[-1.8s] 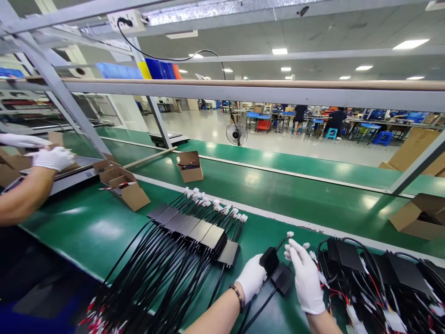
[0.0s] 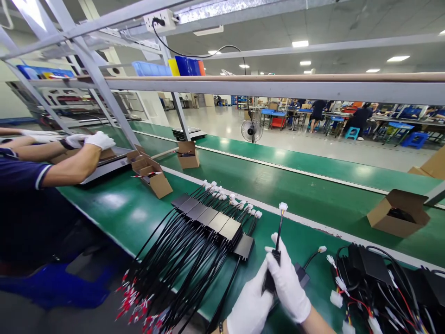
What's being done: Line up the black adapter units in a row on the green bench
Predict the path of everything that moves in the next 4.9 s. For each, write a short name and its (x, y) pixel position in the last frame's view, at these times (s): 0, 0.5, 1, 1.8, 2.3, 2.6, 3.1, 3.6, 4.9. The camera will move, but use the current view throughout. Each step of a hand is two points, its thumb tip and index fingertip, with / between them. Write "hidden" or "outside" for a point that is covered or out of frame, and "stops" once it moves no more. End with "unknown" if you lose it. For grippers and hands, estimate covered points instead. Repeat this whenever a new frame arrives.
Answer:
black adapter unit with cables: (273, 271) (274, 267) (281, 279) (278, 274) (290, 266) (285, 266) (264, 275) (263, 280) (243, 243)
left hand: (274, 286)/(273, 258) (275, 282)/(265, 250) (279, 306)/(279, 268) (272, 288)/(278, 264) (275, 290)/(276, 282) (276, 288)/(278, 287) (260, 260)/(277, 260) unknown
right hand: (269, 254)/(274, 236) (271, 265)/(271, 242) (292, 244)/(280, 248) (289, 246)/(274, 248) (302, 236)/(287, 231) (296, 235)/(281, 231) (256, 262)/(270, 232) (252, 254)/(264, 225) (247, 226)/(252, 234)

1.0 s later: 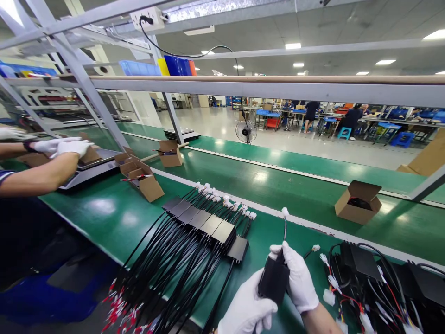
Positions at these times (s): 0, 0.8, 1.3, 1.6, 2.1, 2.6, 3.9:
black adapter unit with cables: (274, 280) (272, 275) (283, 267) (278, 267) (257, 278) (255, 282) (236, 245)
left hand: (272, 308)/(273, 269) (265, 290)/(272, 265) (268, 291)/(270, 283) (269, 290)/(272, 288) (253, 262)/(271, 261) unknown
right hand: (285, 244)/(273, 249) (282, 247)/(267, 249) (295, 236)/(280, 231) (289, 235)/(274, 231) (248, 264)/(262, 233) (245, 257)/(257, 226) (241, 228)/(246, 236)

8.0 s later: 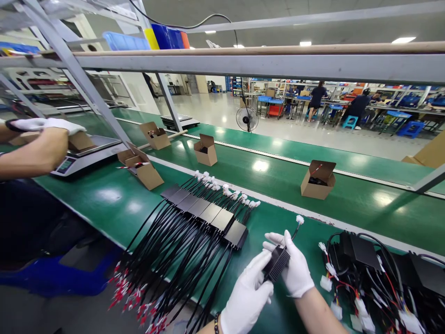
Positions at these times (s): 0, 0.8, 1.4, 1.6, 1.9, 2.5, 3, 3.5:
black adapter unit with cables: (276, 263) (270, 262) (262, 264) (258, 259) (246, 254) (228, 230) (228, 232) (234, 226)
left hand: (271, 287)/(270, 253) (269, 275)/(266, 269) (256, 263)/(265, 276) (252, 261)/(260, 279) (243, 253)/(249, 257) (227, 244)/(227, 228) (221, 254)/(220, 257) (228, 245)/(231, 239)
right hand: (287, 231)/(273, 235) (283, 228)/(272, 229) (276, 236)/(266, 228) (257, 259)/(264, 234) (253, 231)/(254, 225) (245, 214)/(254, 204) (238, 253)/(249, 222) (236, 240)/(245, 219)

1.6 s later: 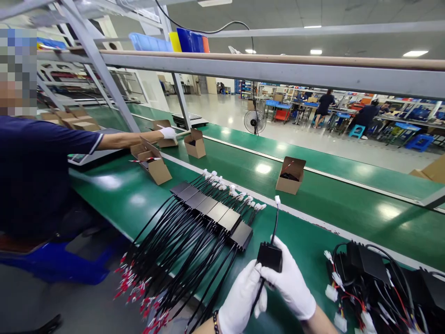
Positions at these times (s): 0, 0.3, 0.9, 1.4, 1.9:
black adapter unit with cables: (269, 262) (257, 255) (238, 231) (237, 233) (243, 227)
left hand: (259, 264)/(266, 282) (251, 255)/(256, 259) (234, 244)/(234, 229) (229, 255)/(226, 257) (234, 245)/(237, 240)
right hand: (265, 262)/(271, 237) (261, 233)/(261, 228) (252, 216)/(260, 207) (242, 254)/(254, 224) (241, 241)/(250, 222)

